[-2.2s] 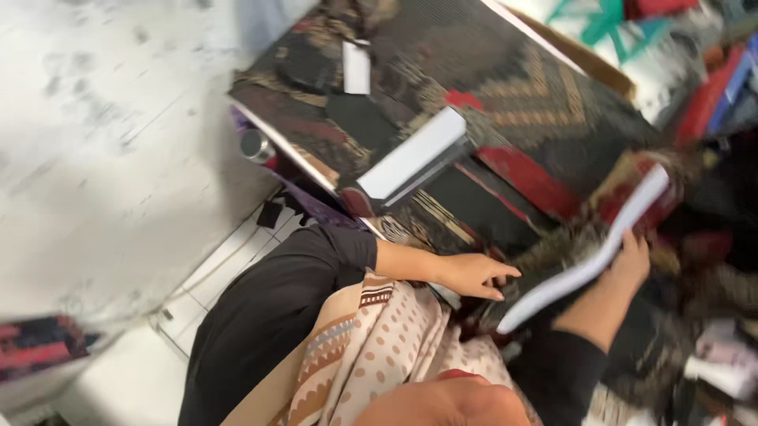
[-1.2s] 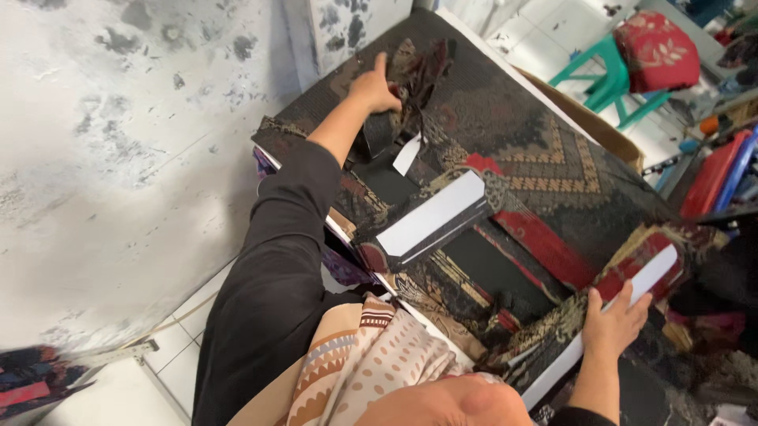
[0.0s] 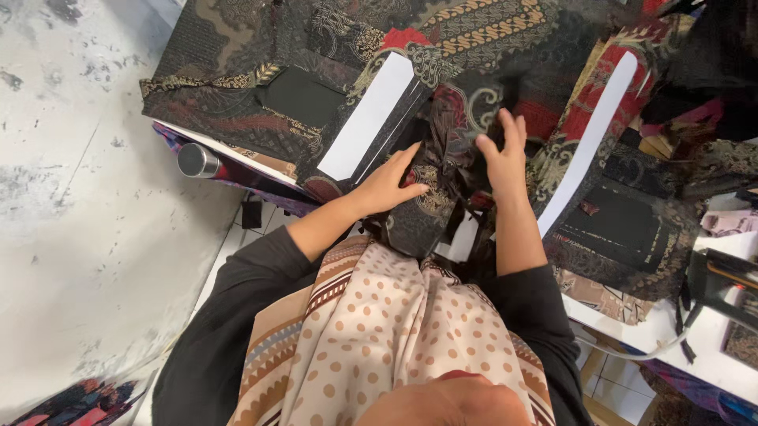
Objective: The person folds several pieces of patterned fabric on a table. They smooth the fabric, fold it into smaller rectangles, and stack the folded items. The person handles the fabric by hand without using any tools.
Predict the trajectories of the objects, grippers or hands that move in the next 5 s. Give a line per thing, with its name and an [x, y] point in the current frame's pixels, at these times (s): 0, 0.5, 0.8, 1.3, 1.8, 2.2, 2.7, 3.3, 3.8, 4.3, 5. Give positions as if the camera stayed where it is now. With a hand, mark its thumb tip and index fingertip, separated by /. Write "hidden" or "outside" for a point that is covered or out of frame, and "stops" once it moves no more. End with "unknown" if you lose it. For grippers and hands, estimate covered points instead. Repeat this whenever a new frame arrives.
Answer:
dark fabric tie strip: [450, 148] [445, 146] [441, 144] [550, 122] [566, 294] [458, 119] [446, 91] [500, 115] [592, 66] stops
white paper tag with dark string: [463, 237] [462, 210] [462, 210] [462, 210] [462, 210] [462, 210] [406, 151] [373, 115] [241, 104] [276, 120] [276, 120]
left hand: [426, 189]/[419, 140] [437, 192]/[421, 134] [437, 194]/[430, 138] [439, 179]/[438, 163] [445, 204]/[455, 193] [434, 165]/[452, 137] [404, 165]/[426, 137] [334, 119]/[352, 116] [233, 84]/[237, 65] [422, 207]/[420, 154] [421, 211]/[401, 143]
right hand: [483, 128]/[509, 99] [471, 122]/[471, 126] [443, 172]/[458, 175] [630, 141]/[626, 126] [637, 225]/[619, 209] [472, 179]/[478, 160] [487, 168]/[488, 152] [581, 141]/[575, 142] [706, 113]/[717, 101] [471, 114]/[480, 99] [466, 176]/[456, 172]

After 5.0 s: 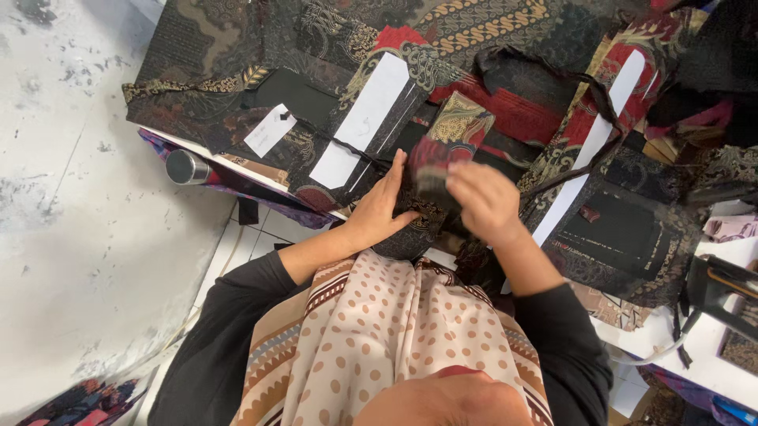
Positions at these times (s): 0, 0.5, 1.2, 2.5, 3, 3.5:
dark fabric piece with red and gold motifs: [432, 183] [448, 214] [386, 135] [235, 39] stops
dark fabric tie strip: [586, 80] [586, 80] [586, 80] [586, 80] [436, 49] [242, 88]
white paper tag with dark string: [270, 130] [270, 130] [270, 130] [270, 130] [147, 97] [25, 64]
left hand: [417, 216]/[396, 148] [403, 246]/[421, 209] [355, 183]/[362, 142] [393, 156]/[396, 150] [285, 119]/[287, 108] outside
right hand: [462, 182]/[452, 178] [506, 208]/[513, 195] [441, 84]/[449, 66] [453, 115]/[472, 91] [454, 116]/[468, 95] [459, 118]/[472, 98]

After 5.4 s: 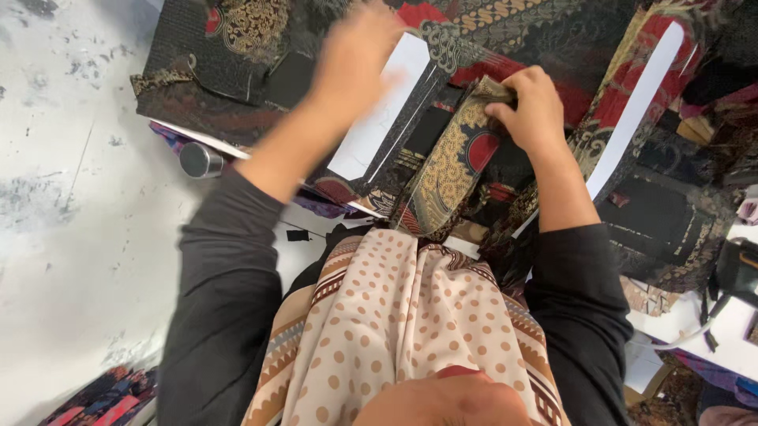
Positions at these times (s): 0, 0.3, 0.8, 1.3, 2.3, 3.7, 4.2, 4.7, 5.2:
stack of gold and red patterned fabric pieces: [456, 160] [467, 145] [453, 151] [459, 161] [454, 161] [440, 165] [426, 160] [428, 167] [455, 170]
white paper tag with dark string: hidden hidden hidden hidden [356, 216] [331, 162] stops
right hand: [488, 109]/[507, 84] [492, 124]/[498, 111] [446, 201]/[443, 186] [462, 167]/[468, 169] [453, 176]/[449, 162] [447, 172]/[447, 176] [421, 170]/[424, 168] [411, 197]/[416, 181] [455, 172]/[453, 171]

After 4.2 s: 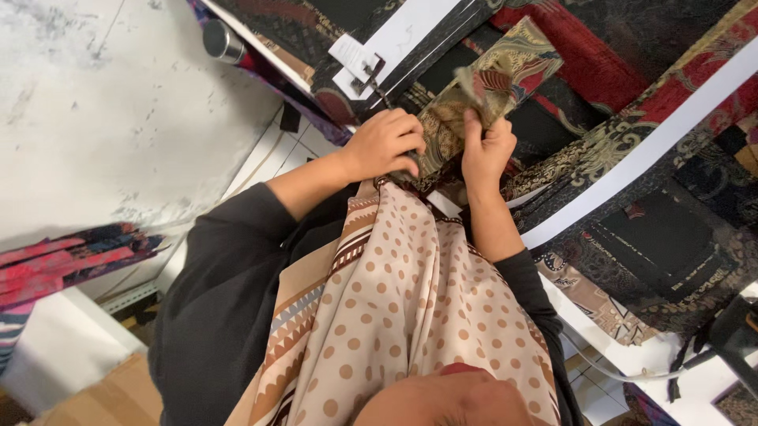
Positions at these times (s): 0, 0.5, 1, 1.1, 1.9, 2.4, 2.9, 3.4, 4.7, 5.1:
stack of gold and red patterned fabric pieces: [480, 101] [483, 107] [507, 120] [508, 119] [500, 122] [506, 120] [502, 125] [496, 135] [497, 135] [492, 140]
left hand: [420, 177]/[415, 151] [466, 124]/[451, 115] [473, 164]/[463, 149] [479, 150]/[470, 140] [474, 145]/[470, 135] [462, 168]/[450, 153] [449, 191]/[446, 167] [477, 157]/[461, 147] [465, 170]/[453, 157] [448, 199]/[447, 171]
right hand: [468, 113]/[471, 112] [451, 139]/[461, 122] [506, 122]/[503, 122] [495, 136]/[496, 127] [473, 156]/[483, 134] [481, 146]/[485, 136] [484, 132]/[486, 141] [474, 165]/[480, 138] [467, 177]/[477, 145] [485, 155]/[478, 139]

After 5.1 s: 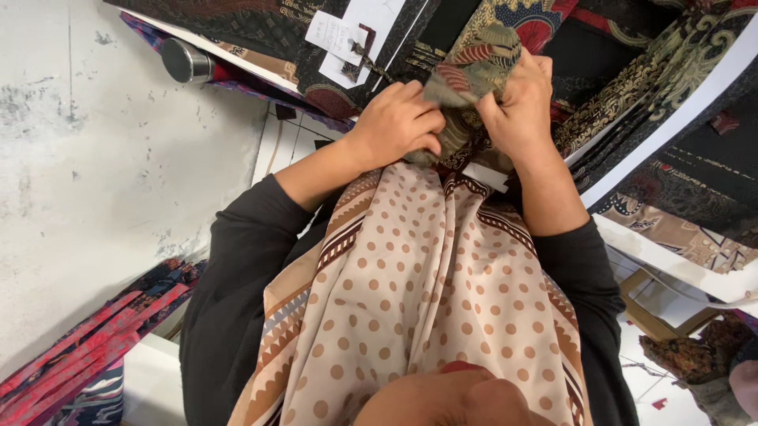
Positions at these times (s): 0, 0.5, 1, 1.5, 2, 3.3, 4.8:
left hand: [445, 154]/[437, 123] [458, 167]/[445, 138] [466, 128]/[449, 111] [454, 131]/[438, 114] [451, 148]/[439, 127] [453, 140]/[439, 121] [465, 136]/[449, 115]
right hand: [480, 91]/[467, 74] [476, 91]/[468, 74] [466, 127]/[472, 85] [463, 123]/[473, 90] [458, 96]/[481, 88] [459, 106]/[488, 98] [461, 121]/[469, 84]

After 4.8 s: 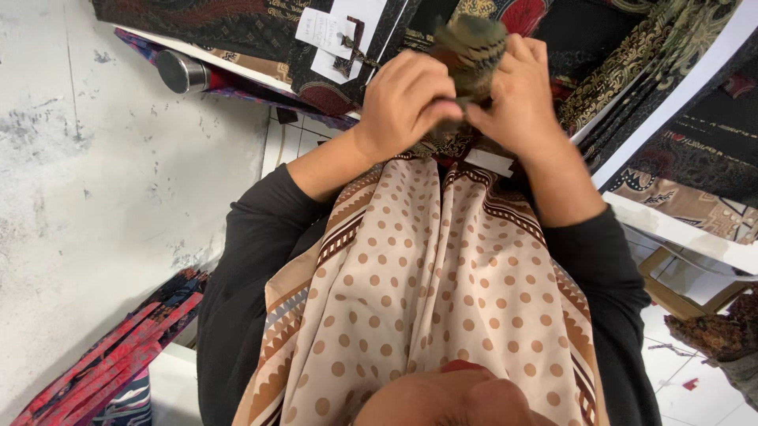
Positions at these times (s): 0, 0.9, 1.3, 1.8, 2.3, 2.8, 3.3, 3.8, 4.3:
stack of gold and red patterned fabric pieces: [478, 62] [478, 66] [474, 66] [486, 66] [480, 62] [479, 60] [483, 60] [501, 15] outside
left hand: [459, 125]/[442, 105] [446, 147]/[435, 118] [451, 162]/[437, 131] [458, 131]/[440, 113] [453, 125]/[438, 108] [446, 133]/[431, 111] [449, 155]/[439, 127] [465, 60]/[454, 50] outside
right hand: [456, 110]/[461, 71] [450, 97]/[460, 68] [454, 95]/[461, 70] [459, 119]/[468, 76] [453, 122]/[460, 73] [457, 87]/[469, 57] [463, 82]/[464, 65] outside outside

